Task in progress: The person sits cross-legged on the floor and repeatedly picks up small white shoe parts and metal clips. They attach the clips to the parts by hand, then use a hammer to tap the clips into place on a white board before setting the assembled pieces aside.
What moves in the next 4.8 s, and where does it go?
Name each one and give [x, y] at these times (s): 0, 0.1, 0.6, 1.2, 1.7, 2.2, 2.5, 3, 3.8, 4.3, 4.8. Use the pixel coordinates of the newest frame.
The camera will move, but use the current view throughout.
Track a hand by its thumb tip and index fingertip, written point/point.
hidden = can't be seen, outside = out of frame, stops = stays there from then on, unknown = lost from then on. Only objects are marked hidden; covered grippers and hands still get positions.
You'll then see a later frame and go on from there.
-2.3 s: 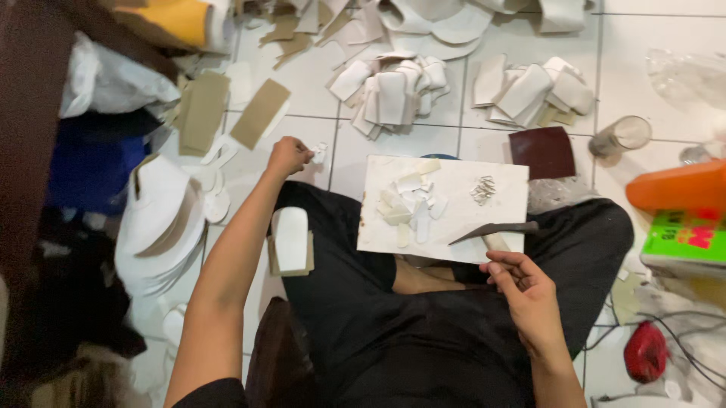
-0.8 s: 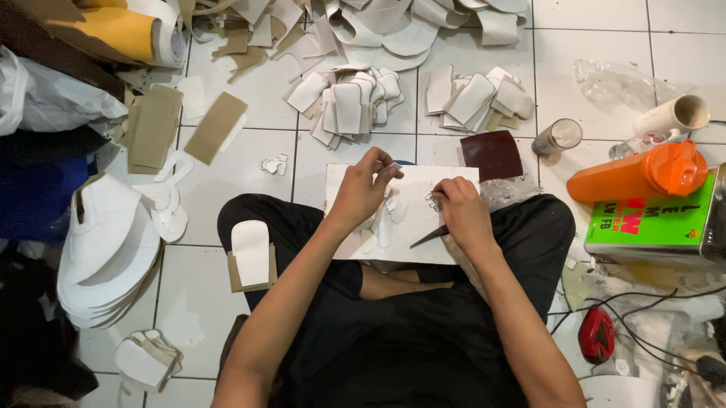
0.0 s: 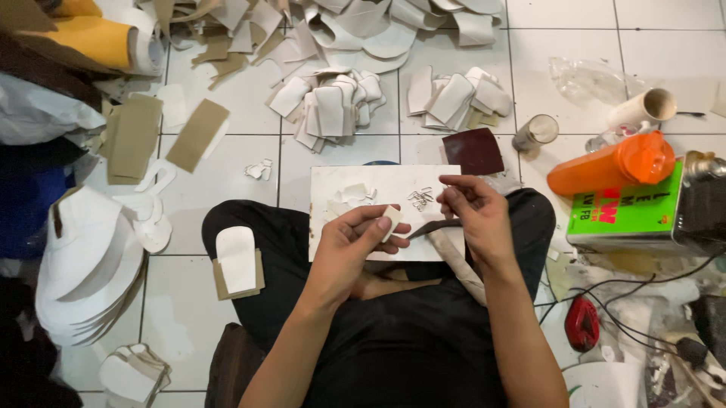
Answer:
small white strip: [390, 221] [402, 227] [431, 248] [440, 253] [433, 255] [444, 255] [446, 250] [450, 254] [461, 261] [457, 270] [460, 280]
small metal clip: [445, 190] [451, 212] [449, 246] [447, 249] [447, 253] [448, 256] [449, 257] [451, 259] hidden hidden [448, 280]
left hand: [389, 220]/[396, 211] [401, 227]/[406, 220] [429, 245]/[431, 238] [441, 258]/[445, 251] [441, 263]/[442, 250] [442, 257]/[443, 243] [442, 254]/[442, 239] [440, 261]/[439, 251] [453, 267]/[451, 261] [444, 274]/[443, 269] [449, 290]/[441, 289]
right hand: [449, 189]/[445, 179] [457, 205]/[459, 190] [462, 249]/[459, 223] [453, 251]/[456, 239] [450, 252]/[451, 250] [455, 258]/[457, 256] [454, 266]/[451, 253] [451, 268]/[461, 266] [460, 270]/[469, 268] [459, 278]/[466, 276] [461, 289]/[471, 293]

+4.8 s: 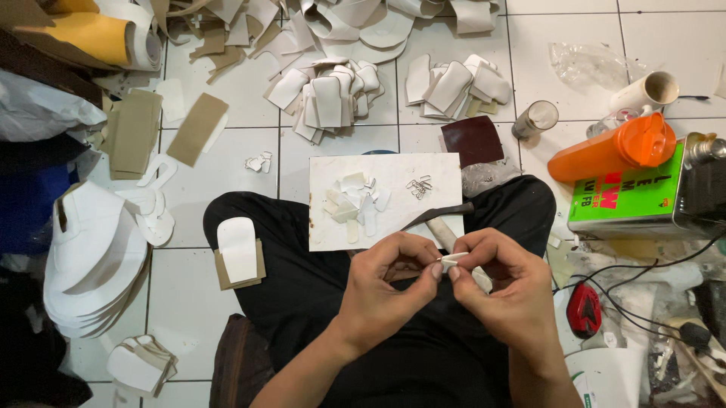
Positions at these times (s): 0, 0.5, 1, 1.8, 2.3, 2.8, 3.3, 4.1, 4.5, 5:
small white strip: [451, 261] [448, 256] [449, 258] [449, 268] [450, 268] [449, 271] [446, 274] [440, 265] [436, 264] [436, 243]
small metal clip: [440, 261] [437, 257] [437, 257] [435, 268] [436, 266] [435, 269] hidden hidden hidden [438, 238]
left hand: [441, 271]/[432, 269] [444, 269]/[441, 247] [437, 266]/[432, 261] [441, 278]/[432, 274] [438, 276]/[436, 269] [437, 278]/[432, 271] [436, 280]/[428, 271] [427, 266]/[408, 263] [429, 270]/[420, 259] [436, 254]/[432, 246]
right hand: [454, 271]/[464, 274] [446, 265]/[459, 272] [451, 269]/[463, 272] [450, 278]/[464, 284] [453, 278]/[466, 283] [451, 282]/[462, 281] [449, 286]/[463, 287] [445, 276]/[456, 245] [442, 271]/[442, 246] [449, 248]/[466, 241]

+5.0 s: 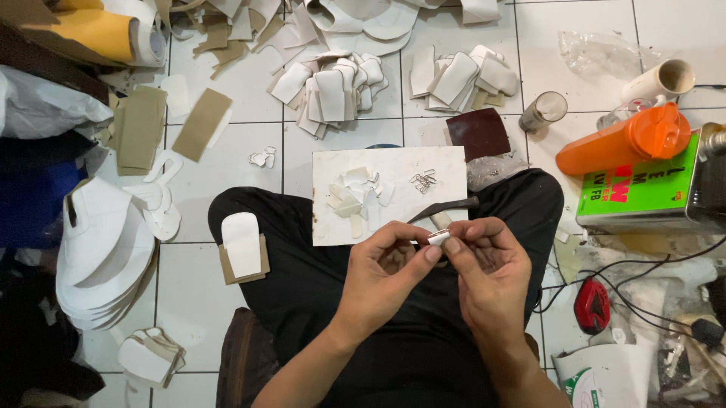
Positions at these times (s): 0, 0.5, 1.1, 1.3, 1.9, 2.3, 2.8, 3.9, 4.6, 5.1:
small white strip: [438, 238] [422, 258] [432, 246] [431, 245] [418, 242] [425, 245] [428, 243] [425, 260] stops
small metal clip: [439, 233] [425, 249] [428, 245] [429, 243] [431, 239] [437, 240] hidden hidden hidden hidden
left hand: [437, 250]/[433, 242] [418, 259]/[414, 262] [429, 246]/[431, 246] [429, 244]/[431, 248] [434, 249]/[427, 247] [423, 250]/[429, 249] [422, 250]/[434, 249] [426, 264]/[431, 263] [429, 266]/[428, 271] [435, 272]/[436, 264]
right hand: [451, 243]/[468, 237] [431, 260]/[433, 242] [442, 243]/[438, 243] [447, 238]/[438, 237] [441, 240]/[447, 230] [441, 239]/[441, 234] [433, 257]/[437, 247] [438, 266]/[445, 253] [434, 268]/[435, 261] [433, 267]/[442, 265]

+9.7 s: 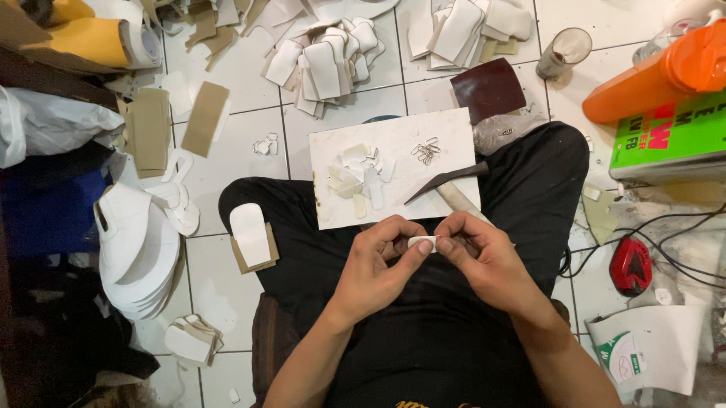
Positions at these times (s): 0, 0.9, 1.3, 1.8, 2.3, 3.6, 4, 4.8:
hammer with pale handle: [457, 198] [457, 198] [457, 198] [506, 205] [473, 190] [447, 187] [451, 196] [451, 184]
small white strip: [421, 243] [426, 239] [400, 221] [424, 195] [436, 210] [414, 187] [416, 188] [420, 185]
left hand: [431, 244]/[432, 241] [427, 240]/[427, 236] [397, 221]/[395, 217] [420, 196]/[419, 195] [434, 213]/[432, 208] [418, 191]/[416, 181] stops
right hand: [439, 239]/[435, 241] [432, 244]/[436, 221] [429, 222]/[453, 184] [479, 197]/[487, 198] [442, 210]/[458, 182] [445, 188]/[446, 204] [445, 205]/[449, 222] [447, 191]/[448, 210]

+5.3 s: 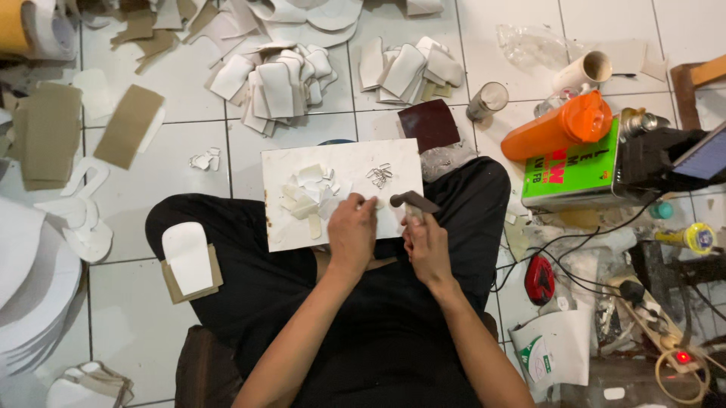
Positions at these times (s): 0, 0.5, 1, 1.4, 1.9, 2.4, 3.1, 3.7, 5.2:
hammer with pale handle: [415, 212] [404, 211] [401, 211] [399, 208] [394, 209] [398, 215] [402, 232] [393, 226] [393, 226]
small white strip: [375, 204] [372, 207] [367, 208] [368, 207] [366, 208] [365, 208] [331, 229] [368, 260] hidden
left hand: [373, 210]/[376, 203] [370, 211]/[370, 200] [370, 212]/[367, 201] [368, 212]/[367, 201] [368, 212]/[367, 202] [369, 213]/[367, 204] [341, 225]/[346, 227] [365, 269]/[363, 257] [128, 111]/[140, 103]
right hand: [415, 217]/[403, 230] [406, 218]/[394, 229] [400, 220]/[392, 228] [399, 215]/[399, 227] [395, 217]/[395, 231] [397, 222]/[381, 215] [394, 241]/[408, 229] [370, 260]/[369, 258] [405, 205]/[406, 200]

